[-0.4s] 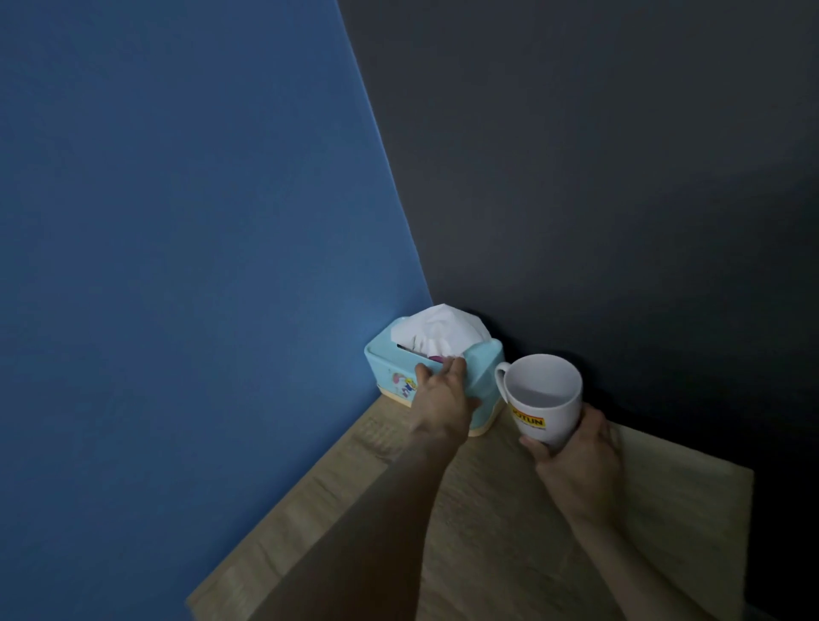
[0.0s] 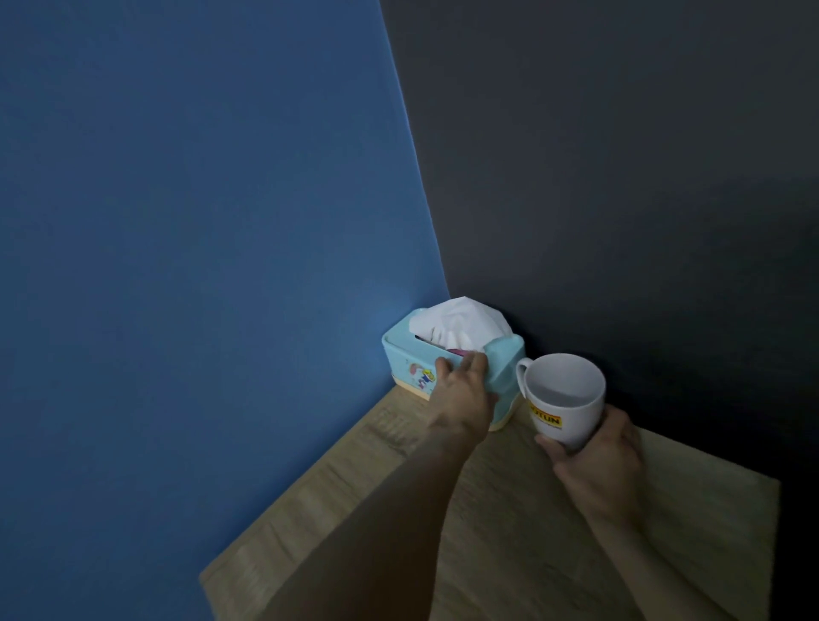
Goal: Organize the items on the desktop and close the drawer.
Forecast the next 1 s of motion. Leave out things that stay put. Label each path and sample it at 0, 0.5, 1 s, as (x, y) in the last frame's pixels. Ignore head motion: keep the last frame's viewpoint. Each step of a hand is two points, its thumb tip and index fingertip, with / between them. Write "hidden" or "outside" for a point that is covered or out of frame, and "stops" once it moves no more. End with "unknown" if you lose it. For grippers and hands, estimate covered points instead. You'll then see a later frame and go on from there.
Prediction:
left hand: (493, 392)/(483, 363) outside outside
right hand: (538, 442)/(597, 411) (527, 540)/(598, 485) outside

